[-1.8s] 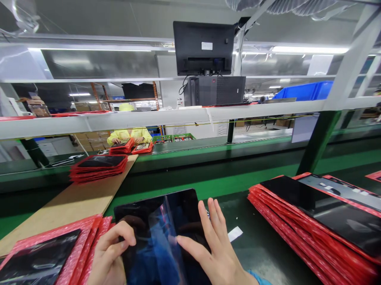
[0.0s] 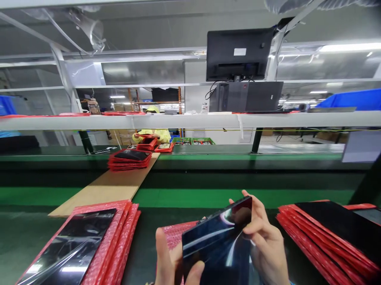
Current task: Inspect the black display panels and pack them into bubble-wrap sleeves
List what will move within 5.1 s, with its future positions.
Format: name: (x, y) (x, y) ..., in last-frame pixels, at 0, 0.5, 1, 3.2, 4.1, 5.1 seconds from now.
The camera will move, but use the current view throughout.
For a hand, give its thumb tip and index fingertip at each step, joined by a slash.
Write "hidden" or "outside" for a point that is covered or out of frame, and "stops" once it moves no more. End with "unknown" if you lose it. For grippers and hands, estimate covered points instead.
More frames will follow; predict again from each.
black display panel with clear film: (219, 249) (212, 249) (206, 256) hidden (185, 277) outside
red bubble-wrap sleeve: (176, 237) (176, 237) (176, 237) (176, 237) (176, 237) (194, 276)
right hand: (251, 228)/(246, 236) (238, 220)/(241, 226) (244, 211)/(254, 227) (238, 224)/(229, 216) (228, 238)/(221, 219) outside

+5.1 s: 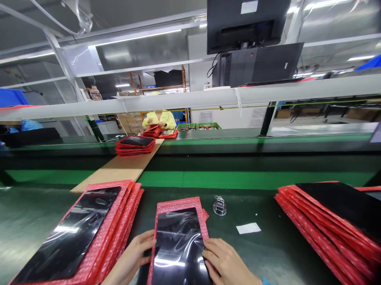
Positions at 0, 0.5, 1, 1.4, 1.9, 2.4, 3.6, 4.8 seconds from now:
black display panel with clear film: (179, 249) (181, 247) (92, 227) (84, 227) (80, 228) stops
black display panel with clear film: hidden hidden (178, 246) (178, 246) (180, 247) (178, 249) (189, 251) (202, 217)
red bubble-wrap sleeve: (180, 240) (181, 239) (98, 230) (86, 230) stops
red bubble-wrap sleeve: hidden hidden (181, 253) (181, 253) (181, 253) (181, 253) (184, 234) (160, 256)
left hand: (157, 238)/(161, 233) (166, 237)/(168, 217) (89, 204)/(100, 195) (80, 189)/(86, 189) (158, 248)/(164, 230) (169, 230)/(170, 232) (167, 214)/(169, 206) (168, 204)/(168, 207)
right hand: (210, 259)/(201, 259) (209, 261)/(200, 255) (204, 256)/(204, 255) (206, 249)/(203, 245) (208, 252)/(205, 242) (209, 251)/(205, 242) (212, 255)/(201, 231) (223, 199)/(216, 179)

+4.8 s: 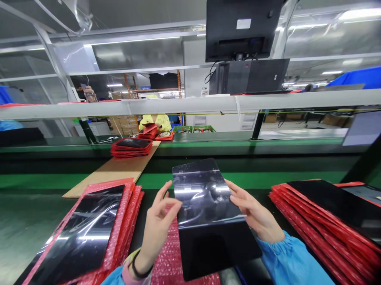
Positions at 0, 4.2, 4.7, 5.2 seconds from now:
black display panel with clear film: (210, 215) hidden (219, 214) (213, 211)

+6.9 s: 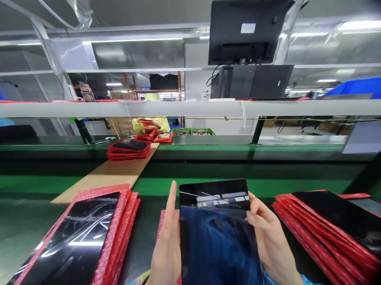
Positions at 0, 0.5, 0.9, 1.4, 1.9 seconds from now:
black display panel with clear film: (219, 237) (224, 239) (223, 245) (177, 254) (180, 260)
right hand: (247, 210)/(255, 218) (262, 220)/(269, 231) (267, 229)/(260, 202) (232, 223)/(223, 208) (236, 229)/(220, 208)

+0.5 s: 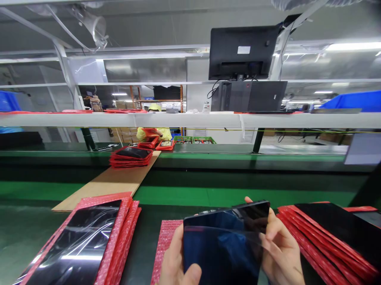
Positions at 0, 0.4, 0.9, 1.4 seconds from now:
black display panel with clear film: (225, 249) (224, 255) (177, 269) (180, 276)
right hand: (262, 230)/(269, 242) (267, 239)/(259, 211) (234, 236)/(224, 219) (239, 243)/(221, 219)

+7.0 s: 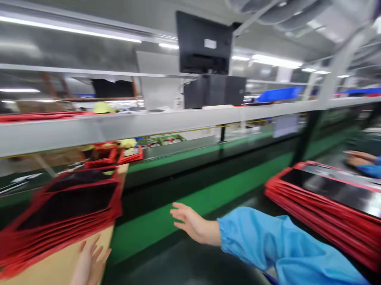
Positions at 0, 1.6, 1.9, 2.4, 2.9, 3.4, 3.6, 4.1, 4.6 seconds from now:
black display panel with silver back: (330, 190) (367, 190) (372, 189) outside outside outside outside outside (231, 249)
left hand: (100, 231)/(100, 229) (326, 186)/(324, 188) (322, 178)/(317, 179) unknown
right hand: (175, 209)/(173, 204) outside/(373, 193) outside outside/(340, 255) outside outside outside (260, 237)/(257, 232) (269, 221)/(252, 211)

